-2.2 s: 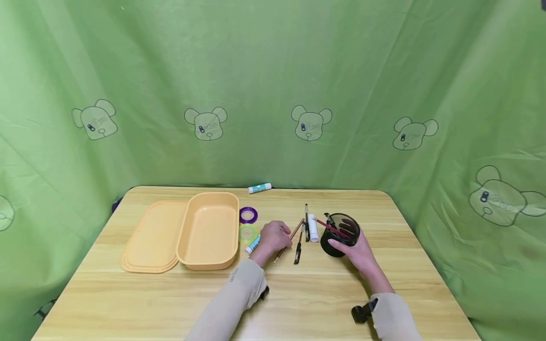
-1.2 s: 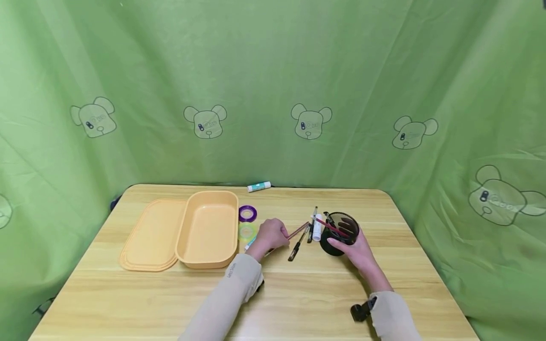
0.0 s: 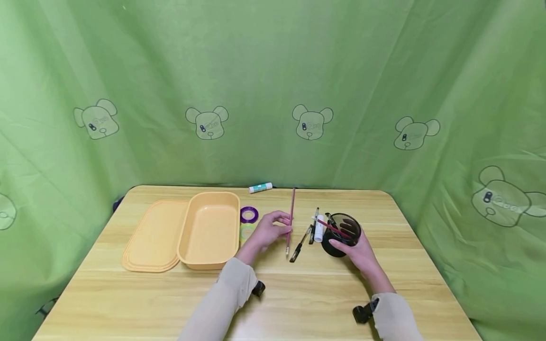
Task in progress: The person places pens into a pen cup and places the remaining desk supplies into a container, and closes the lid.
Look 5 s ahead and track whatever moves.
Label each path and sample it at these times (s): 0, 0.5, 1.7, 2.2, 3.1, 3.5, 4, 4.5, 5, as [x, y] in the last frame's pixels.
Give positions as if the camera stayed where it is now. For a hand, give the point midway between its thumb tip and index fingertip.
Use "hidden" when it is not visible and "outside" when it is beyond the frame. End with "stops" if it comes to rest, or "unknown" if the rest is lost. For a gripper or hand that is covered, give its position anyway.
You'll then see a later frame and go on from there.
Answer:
red pencil with eraser: [291, 223] [290, 220] [290, 212] [291, 210] [289, 209] [290, 211] [290, 207] [294, 200] [304, 199]
left hand: [305, 223] [306, 220] [304, 211] [304, 211] [300, 202] [299, 200] [299, 197] [304, 191] [314, 191]

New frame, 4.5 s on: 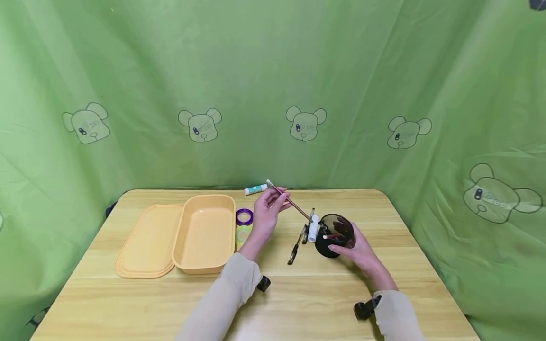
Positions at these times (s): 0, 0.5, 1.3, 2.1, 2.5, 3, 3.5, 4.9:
red pencil with eraser: [289, 201] [299, 200] [314, 215] [319, 222] stops
left hand: [299, 192] [309, 192] [325, 206] [330, 214] [330, 215] [315, 212] [306, 229] [309, 232]

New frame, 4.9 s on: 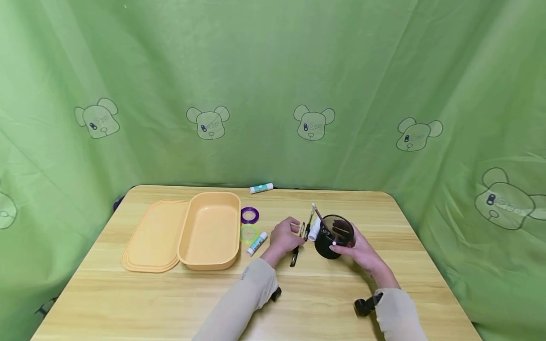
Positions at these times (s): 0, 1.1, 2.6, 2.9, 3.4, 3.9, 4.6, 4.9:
black capped gel pen: [297, 246] [303, 242] [294, 232] [293, 231] [290, 233] [296, 233] [294, 223] [293, 219]
left hand: [314, 233] [320, 232] [306, 218] [305, 216] [306, 218] [314, 226] [310, 219] [310, 219]

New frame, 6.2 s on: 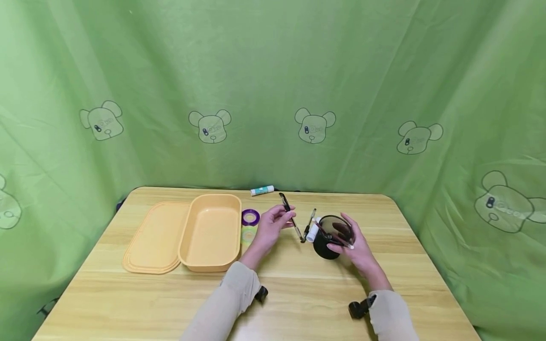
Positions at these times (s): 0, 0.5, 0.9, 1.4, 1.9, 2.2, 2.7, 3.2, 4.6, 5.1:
black capped gel pen: [291, 217] [295, 214] [297, 212] [306, 212] [312, 218] [314, 220] [316, 226] [319, 229] [319, 234] [319, 234]
left hand: [306, 211] [310, 209] [312, 206] [320, 207] [328, 213] [329, 214] [330, 219] [331, 220] [315, 227] [314, 233]

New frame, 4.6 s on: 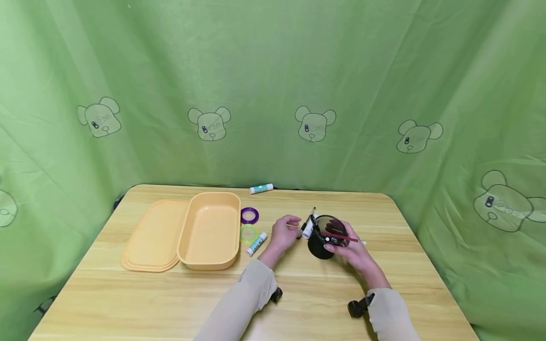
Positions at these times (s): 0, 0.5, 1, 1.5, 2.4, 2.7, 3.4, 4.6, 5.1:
black capped gel pen: [306, 224] [306, 223] [303, 221] [303, 223] [299, 200] [299, 193] [291, 213] stops
left hand: [314, 226] [313, 232] [307, 231] [305, 231] [305, 213] [302, 206] [301, 201] [302, 199] [301, 195]

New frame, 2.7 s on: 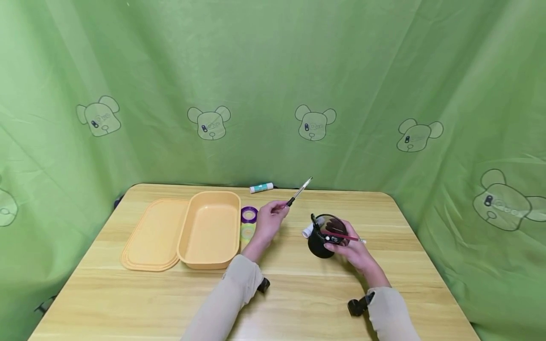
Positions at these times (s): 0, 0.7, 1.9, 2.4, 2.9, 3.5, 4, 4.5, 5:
black capped gel pen: [299, 192] [291, 212] [290, 212] [291, 209] [294, 203] [302, 208] [307, 214] [310, 220] [311, 225]
left hand: [302, 205] [301, 201] [302, 198] [301, 194] [304, 192] [313, 199] [319, 203] [324, 209] [325, 214]

